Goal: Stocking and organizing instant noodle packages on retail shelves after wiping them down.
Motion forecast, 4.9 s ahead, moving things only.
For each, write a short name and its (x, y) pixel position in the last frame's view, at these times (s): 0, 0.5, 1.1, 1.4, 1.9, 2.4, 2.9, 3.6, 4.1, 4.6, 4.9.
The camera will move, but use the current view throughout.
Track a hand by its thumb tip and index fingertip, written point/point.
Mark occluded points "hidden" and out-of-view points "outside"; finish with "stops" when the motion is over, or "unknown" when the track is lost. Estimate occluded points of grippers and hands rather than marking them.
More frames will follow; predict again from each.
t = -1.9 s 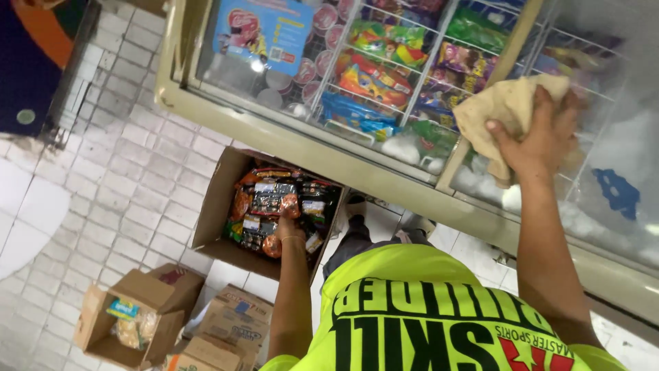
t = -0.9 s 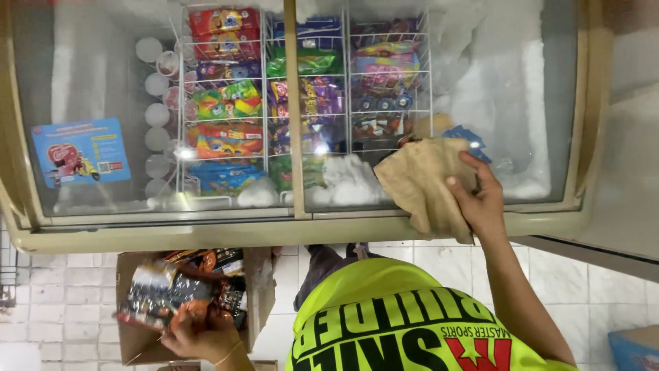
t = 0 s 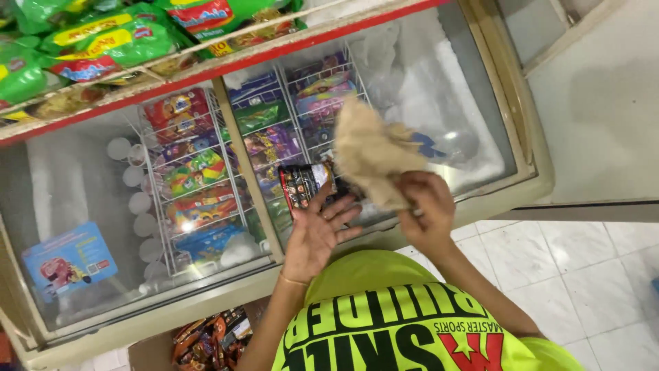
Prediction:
beige wiping cloth: (371, 155) (348, 196) (368, 175) (431, 144) (428, 169) (423, 169) (401, 176) (388, 215) (376, 220) (377, 216) (388, 211)
left hand: (293, 208)/(329, 187) (310, 193)/(337, 188) (336, 195)/(329, 185) (387, 154)/(385, 143) (411, 175)/(397, 162) (404, 169)/(390, 150) (399, 171)/(389, 153) (381, 158)/(388, 174) (396, 168)/(396, 188) (372, 146)/(382, 160) (393, 148)/(394, 149)
right hand: (396, 196)/(398, 193) (368, 241)/(362, 230) (402, 177)/(404, 171) (460, 148)/(470, 134) (459, 180)/(461, 187) (451, 170)/(467, 167) (424, 175)/(419, 154) (430, 179)/(408, 206) (417, 179)/(392, 189) (396, 238)/(390, 223) (403, 231)/(383, 195)

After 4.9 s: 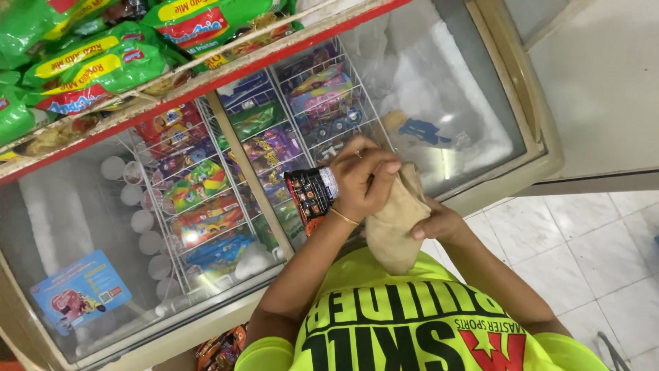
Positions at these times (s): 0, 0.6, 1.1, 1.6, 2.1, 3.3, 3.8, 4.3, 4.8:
beige wiping cloth: (397, 222) (418, 154) (425, 157) (419, 155) (439, 133) (376, 180) (395, 167) (404, 140) (380, 152)
black and orange noodle packet: (313, 196) (323, 193) (313, 214) (337, 202) (350, 211) (352, 230) (365, 209) (362, 197) (344, 191)
left hand: (400, 161)/(401, 160) (356, 203)/(300, 177) (318, 214)/(300, 178) (299, 197)/(332, 177) (329, 217)/(347, 200) (342, 234)/(349, 201) (365, 217)/(366, 185) (330, 186)/(336, 203) (296, 184)/(313, 179)
right hand: (414, 239)/(390, 202) (396, 198)/(421, 168) (428, 187)/(425, 151) (422, 206)/(420, 156) (425, 158)/(429, 135) (396, 203)/(383, 179) (402, 204)/(396, 174) (391, 172)/(402, 141) (377, 184)/(385, 153)

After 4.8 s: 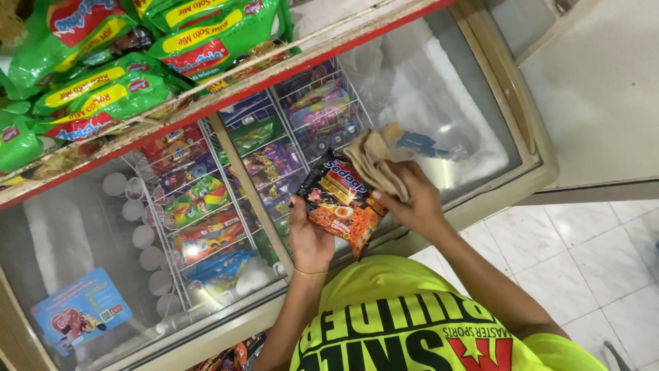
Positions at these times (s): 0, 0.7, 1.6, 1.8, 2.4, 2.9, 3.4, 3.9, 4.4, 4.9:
beige wiping cloth: (376, 165) (412, 167) (348, 203) (345, 218) (343, 250) (351, 257) (379, 205) (403, 156) (405, 151) (416, 173)
black and orange noodle packet: (342, 202) (347, 193) (339, 176) (337, 176) (329, 180) (318, 176) (326, 196) (353, 219) (350, 216) (323, 198)
left hand: (294, 197)/(311, 191) (293, 192)/(313, 183) (310, 186)/(349, 213) (306, 185)/(347, 207) (304, 186)/(343, 192) (319, 212)/(310, 192) (341, 231)/(332, 206) (359, 255)/(353, 232) (356, 243)/(345, 211) (308, 225)/(316, 209)
right hand: (373, 195)/(380, 166) (393, 208)/(401, 181) (358, 245)/(355, 203) (358, 247)/(350, 211) (360, 272)/(345, 242) (363, 279)/(352, 251) (394, 229)/(391, 196) (420, 189)/(411, 160) (417, 185)/(414, 153) (415, 198)/(415, 172)

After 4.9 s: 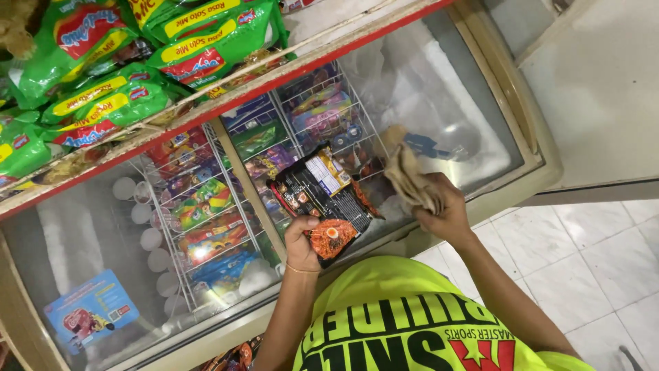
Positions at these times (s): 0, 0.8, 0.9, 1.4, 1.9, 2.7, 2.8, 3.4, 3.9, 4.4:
beige wiping cloth: (412, 177) (378, 158) (377, 158) (382, 159) (402, 173) (423, 156) (421, 154) (452, 145) (373, 177) (412, 196)
black and orange noodle packet: (323, 204) (402, 197) (399, 201) (378, 213) (362, 220) (373, 209) (371, 208) (353, 202) (352, 211) (336, 183)
left hand: (309, 230)/(316, 215) (372, 217)/(343, 187) (362, 210)/(353, 200) (322, 202)/(325, 207) (317, 205)/(323, 199) (313, 207)/(318, 210) (317, 209)/(325, 205) (316, 203)/(326, 204) (324, 205)/(331, 205) (302, 205)/(308, 194)
right hand: (411, 203)/(411, 176) (396, 196)/(390, 199) (398, 194)/(393, 197) (407, 189)/(407, 185) (396, 196)/(400, 178) (417, 176)/(418, 175) (417, 176)/(417, 173) (426, 168)/(440, 149) (380, 201)/(381, 177) (422, 199)/(395, 203)

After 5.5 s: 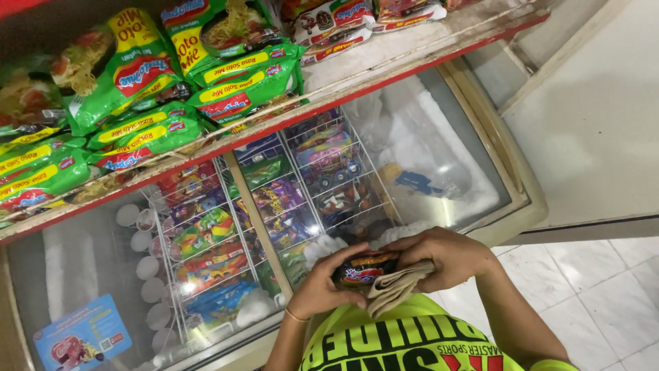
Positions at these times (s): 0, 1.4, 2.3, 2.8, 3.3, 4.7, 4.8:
beige wiping cloth: (398, 286) (418, 247) (387, 228) (444, 188) (479, 28) outside outside
black and orange noodle packet: (364, 271) (365, 263) (351, 246) (354, 215) (354, 48) (327, 51) (328, 51)
left hand: (367, 309)/(367, 246) (386, 277)/(376, 242) (349, 245)/(341, 230) (347, 231)/(332, 202) (342, 79)/(336, 43) (265, 42)/(285, 26) (264, 41)/(285, 28)
right hand: (424, 289)/(403, 278) (437, 261)/(421, 243) (392, 248)/(390, 225) (455, 213)/(435, 172) (483, 71)/outside outside outside

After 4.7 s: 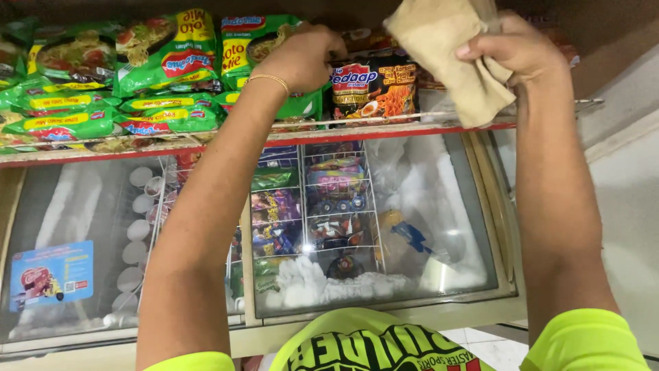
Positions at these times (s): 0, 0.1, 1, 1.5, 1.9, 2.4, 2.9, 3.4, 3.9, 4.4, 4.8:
beige wiping cloth: (448, 52) (458, 53) (429, 56) (469, 128) (328, 245) (237, 309) (243, 347) (241, 351) (251, 328) (328, 270) (352, 242)
black and orange noodle packet: hidden hidden hidden hidden hidden hidden hidden (172, 367) outside (270, 297) (295, 277)
left hand: (320, 66)/(342, 57) (319, 65)/(341, 59) (327, 58)/(329, 44) (234, 206)/(233, 198) (199, 344)/(194, 338) outside (141, 353)/(159, 360) (163, 360)/(166, 360) outside (261, 344)/(242, 309) (240, 281)/(270, 273)
right hand: (469, 57)/(460, 43) (474, 43)/(460, 16) (438, 44)/(435, 31) (493, 127)/(458, 87) (341, 242)/(320, 226) (242, 303)/(230, 310) (239, 349)/(240, 348) (238, 360)/(235, 355) (250, 341)/(247, 332) (319, 291)/(318, 275) (345, 270)/(348, 241)

